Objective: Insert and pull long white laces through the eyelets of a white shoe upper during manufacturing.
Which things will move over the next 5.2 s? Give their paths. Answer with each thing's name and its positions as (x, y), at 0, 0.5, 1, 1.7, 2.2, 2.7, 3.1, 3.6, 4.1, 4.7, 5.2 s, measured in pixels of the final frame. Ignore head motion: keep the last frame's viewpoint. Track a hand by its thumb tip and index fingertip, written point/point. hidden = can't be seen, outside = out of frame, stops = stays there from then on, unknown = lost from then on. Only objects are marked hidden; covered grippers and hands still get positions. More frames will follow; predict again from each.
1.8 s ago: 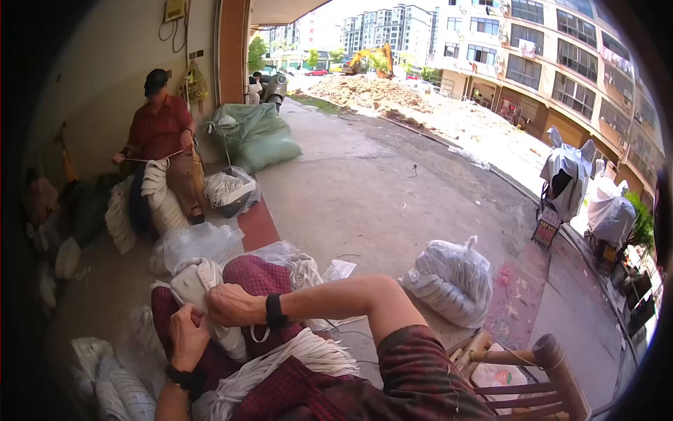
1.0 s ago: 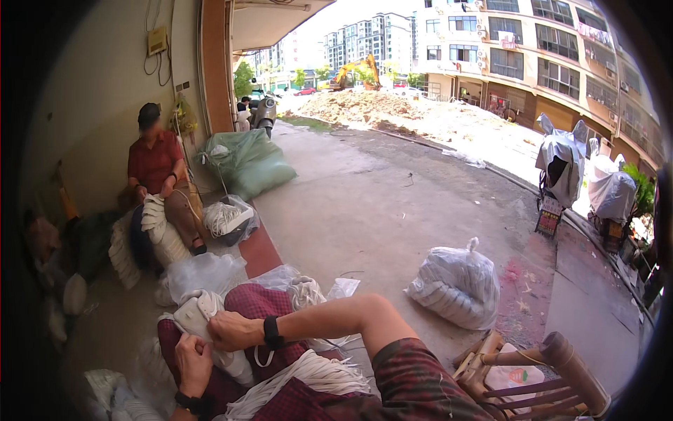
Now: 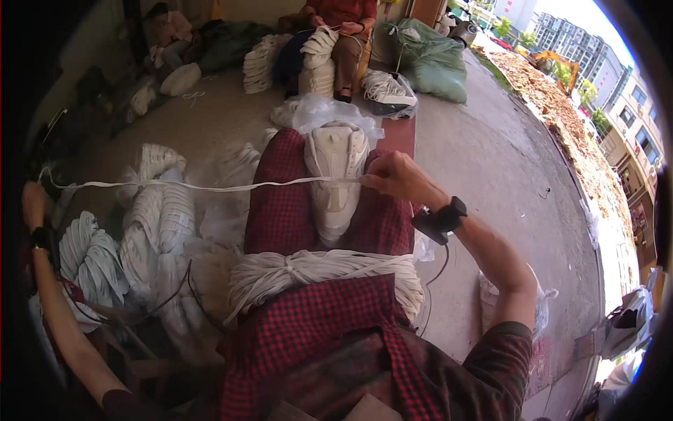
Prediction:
long white shoelace: (252, 186) (347, 186) (318, 183) (334, 184) (377, 198) (430, 256) (325, 185) stops
left hand: (48, 190)/(46, 196) (304, 188)/(301, 177) (284, 189)/(283, 188) (70, 232)/(68, 226) (45, 255)/(40, 249) unknown
right hand: (362, 179)/(371, 182) (440, 161)/(438, 150) (355, 195)/(358, 184) (527, 216)/(529, 216) (620, 275)/(622, 272) (628, 274)/(634, 267) (474, 161)/(471, 159) (350, 188)/(349, 184) (347, 187)/(353, 182) (343, 188)/(348, 183) (341, 186)/(343, 182)

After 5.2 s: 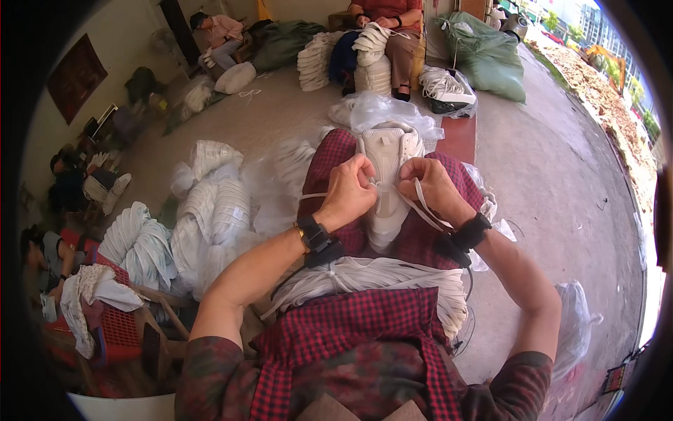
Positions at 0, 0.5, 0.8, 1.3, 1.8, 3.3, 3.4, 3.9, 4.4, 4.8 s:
long white shoelace: (387, 187) (410, 203) (402, 195) (402, 198) (403, 196) (402, 199) (404, 200) (411, 205) (411, 204) (389, 187)
left hand: (367, 186)/(366, 176) (361, 188)/(369, 176) (363, 188)/(365, 177) (360, 196)/(366, 185) (364, 192)/(366, 185) (382, 134)/(378, 131) (375, 160)/(371, 158) (372, 182)/(366, 182) (369, 141)/(374, 153) (364, 161)/(378, 150)
right hand: (401, 189)/(403, 185) (405, 179)/(394, 169) (408, 186)/(403, 177) (408, 191)/(403, 186) (408, 190)/(405, 186) (402, 189)/(402, 182) (402, 190)/(402, 184) (417, 184)/(401, 184) (405, 183)/(401, 181) (402, 179)/(406, 178)

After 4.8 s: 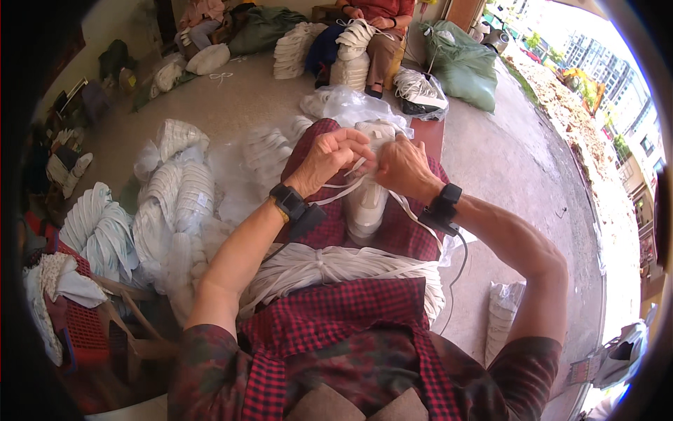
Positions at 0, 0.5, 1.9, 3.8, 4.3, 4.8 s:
long white shoelace: (370, 179) (378, 184) (403, 198) (359, 140) (366, 140) (371, 117)
left hand: (350, 151)/(365, 142) (371, 162)/(375, 155) (431, 149)/(438, 150) unknown
right hand: (382, 172)/(386, 173) (396, 146)/(396, 145) (423, 105)/(411, 113) (391, 190)/(390, 189) (411, 177)/(413, 173) (368, 102)/(362, 123)

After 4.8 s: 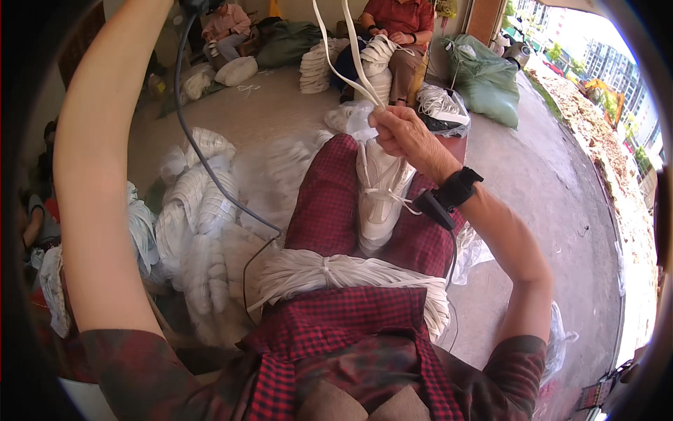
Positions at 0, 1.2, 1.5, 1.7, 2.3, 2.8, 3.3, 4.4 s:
long white shoelace: (379, 132) (374, 189) (370, 191) (370, 190) (380, 168) (387, 159) (389, 159) (388, 153)
left hand: outside (356, 205)/(345, 197) (358, 205)/(347, 194) (356, 198)/(350, 192) (370, 231)/(378, 219) (371, 194)/(369, 191) (367, 197)/(362, 194) (373, 200)/(371, 193)
right hand: (375, 116)/(372, 137) (373, 145)/(375, 138) (374, 144)/(375, 135) (378, 151)/(375, 139) (363, 90)/(363, 90) (356, 80)/(350, 79) (356, 74)/(353, 89) (349, 68)/(345, 81)

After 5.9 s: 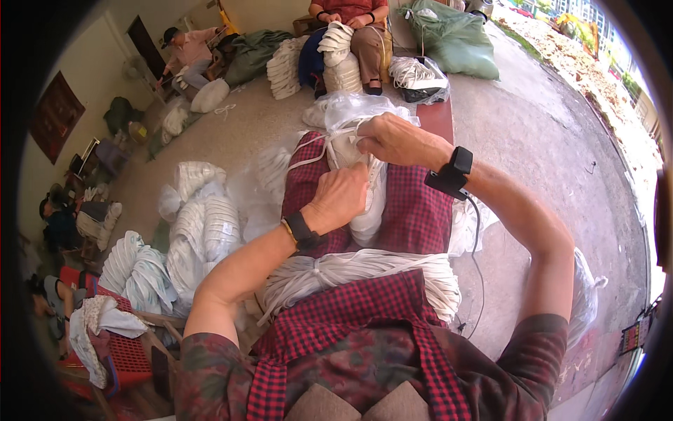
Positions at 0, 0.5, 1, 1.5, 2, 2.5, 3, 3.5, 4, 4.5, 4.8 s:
long white shoelace: (339, 139) (360, 146) (361, 143) (367, 162) (372, 161) (375, 160) (379, 159) (376, 158) (370, 161) (356, 159) (347, 147)
left hand: (364, 183)/(361, 177) (361, 189)/(359, 183) (354, 194)/(353, 192) (356, 190)/(354, 190) (359, 191)/(361, 184) (367, 190)/(361, 185) (369, 188)/(369, 179) (372, 193)/(363, 193) (372, 190)/(362, 194) (371, 192)/(367, 190) (371, 193)/(365, 185)
right hand: (363, 142)/(369, 142) (378, 167)/(368, 157) (377, 172)/(369, 163) (377, 184)/(368, 175) (374, 188)/(370, 180) (383, 186)/(377, 172) (388, 181)/(392, 178) (389, 185)/(388, 173) (391, 176)/(376, 163) (375, 169)/(370, 159) (362, 157)/(359, 145)

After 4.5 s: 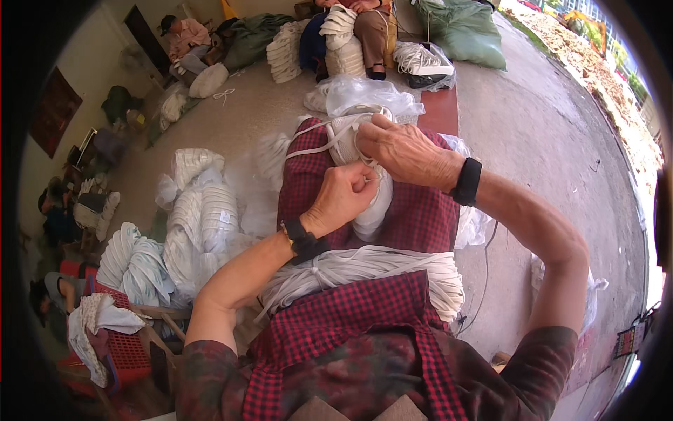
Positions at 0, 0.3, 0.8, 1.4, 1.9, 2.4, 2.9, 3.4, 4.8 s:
long white shoelace: (357, 149) (348, 136) (361, 141) (309, 98) (346, 111) (360, 163) (371, 164) (364, 165) hidden
left hand: (373, 184)/(369, 182) (373, 185)/(367, 177) (366, 181)/(350, 178) (379, 161)/(377, 149) (353, 180)/(346, 179) (241, 141)/(248, 142) (277, 154)/(280, 139) (329, 166)/(333, 160) unknown
right hand: (378, 159)/(373, 149) (364, 146)/(361, 134) (369, 122)/(364, 115) (108, 36)/(111, 14) unknown

